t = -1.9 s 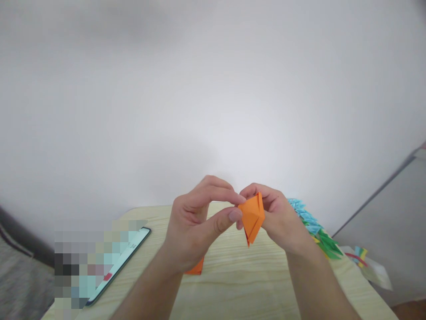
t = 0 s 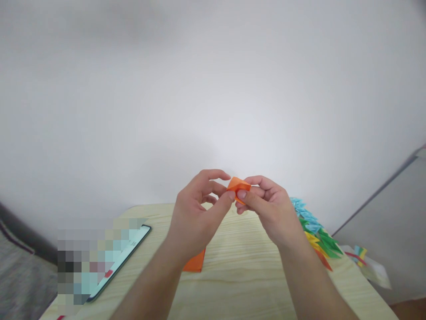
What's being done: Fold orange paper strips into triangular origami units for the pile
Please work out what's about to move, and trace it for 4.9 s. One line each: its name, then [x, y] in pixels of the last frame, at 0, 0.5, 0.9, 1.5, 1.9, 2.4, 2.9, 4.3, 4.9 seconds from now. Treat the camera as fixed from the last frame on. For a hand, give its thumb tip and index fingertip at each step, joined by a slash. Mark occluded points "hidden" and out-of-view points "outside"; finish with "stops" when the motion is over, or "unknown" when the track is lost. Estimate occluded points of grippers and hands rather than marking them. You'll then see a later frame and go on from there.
small folded orange origami paper: [238, 187] [237, 189] [239, 191] [235, 187] [239, 186] [241, 187] [242, 188] [236, 205] [238, 196]
left hand: [236, 192]/[231, 180] [232, 193]/[237, 188] [231, 195]/[240, 189] [230, 192]/[232, 180] [231, 193]/[230, 188] [231, 194]/[232, 196] [232, 194]/[234, 200] [236, 198]/[235, 207] [233, 196]/[232, 205]
right hand: [240, 192]/[241, 186] [243, 193]/[243, 179] [247, 188]/[244, 184] [239, 196]/[240, 181] [237, 197]/[237, 204] [235, 200]/[236, 206] [236, 201]/[237, 207] [239, 200]/[238, 205] [243, 196]/[242, 200]

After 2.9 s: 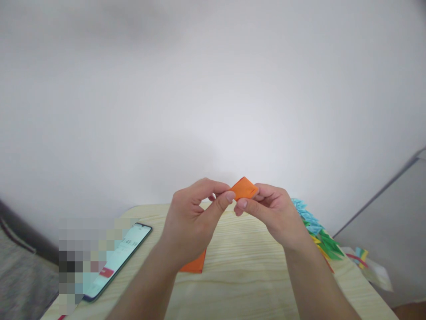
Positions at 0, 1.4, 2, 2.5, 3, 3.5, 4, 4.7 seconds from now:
small folded orange origami paper: [244, 188] [238, 205] [240, 196] [242, 193] [240, 200] [243, 217] [234, 280] outside
left hand: [234, 195]/[236, 201] [238, 199]/[237, 207] [235, 197]/[234, 206] [233, 195]/[227, 210] [234, 199]/[230, 213] [236, 211]/[230, 227] [226, 279]/[225, 275] outside
right hand: [238, 202]/[239, 207] [241, 200]/[240, 206] [245, 196]/[244, 200] [238, 209]/[238, 212] [243, 201]/[243, 211] [239, 208]/[240, 217] [241, 280]/[239, 258] outside

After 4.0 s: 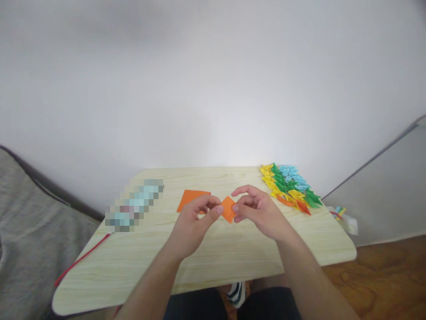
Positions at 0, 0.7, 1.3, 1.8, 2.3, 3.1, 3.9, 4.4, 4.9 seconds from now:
small folded orange origami paper: [228, 209] [234, 239] [232, 245] [234, 247] [234, 248] [235, 251] [237, 249] [236, 254] [233, 252]
left hand: [222, 207]/[222, 207] [230, 243]/[228, 237] [226, 246]/[225, 239] [227, 249]/[226, 241] [229, 256]/[228, 244] [231, 263]/[233, 255] [233, 262]/[234, 251] [233, 267]/[234, 253] [229, 261]/[232, 259]
right hand: [233, 207]/[233, 197] [240, 249]/[239, 240] [236, 260]/[238, 252] [236, 264]/[239, 257] [238, 266]/[239, 258] [239, 268]/[237, 265] [247, 250]/[241, 237] [244, 265]/[240, 255] [246, 261]/[237, 258]

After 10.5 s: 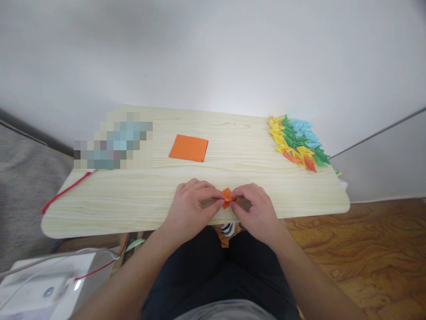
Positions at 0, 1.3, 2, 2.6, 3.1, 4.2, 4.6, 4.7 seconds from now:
left hand: [221, 200]/[225, 201] [222, 201]/[224, 200] [220, 195]/[218, 198] [220, 193]/[217, 197] [221, 194]/[224, 194] [216, 195]/[229, 190] [219, 193]/[223, 192] [221, 192]/[223, 192]
right hand: [233, 203]/[231, 200] [235, 202]/[225, 200] [235, 197]/[234, 197] [232, 194]/[237, 197] [232, 196]/[228, 193] [235, 195]/[234, 188] [235, 199]/[236, 189] [234, 200]/[236, 191]

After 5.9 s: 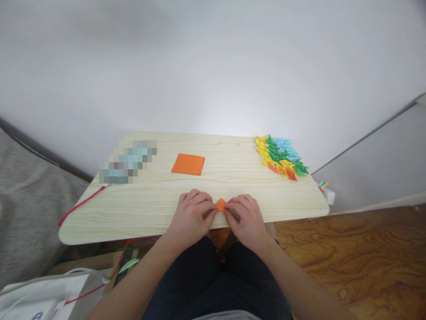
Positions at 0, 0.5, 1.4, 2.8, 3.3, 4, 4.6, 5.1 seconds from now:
small folded orange origami paper: [221, 205] [221, 204] [221, 204] [219, 204] [221, 204] [220, 204] [219, 200] [222, 194]
left hand: [215, 209]/[217, 213] [215, 207]/[214, 209] [215, 203]/[212, 208] [212, 206]/[215, 208] [212, 206]/[214, 208] [212, 210]/[215, 207] [213, 202]/[216, 202] [219, 195]/[222, 191]
right hand: [227, 211]/[224, 209] [229, 208]/[227, 207] [229, 206]/[231, 207] [224, 205]/[219, 203] [232, 203]/[225, 200] [226, 207]/[224, 203] [225, 202]/[223, 200] [225, 198]/[224, 196]

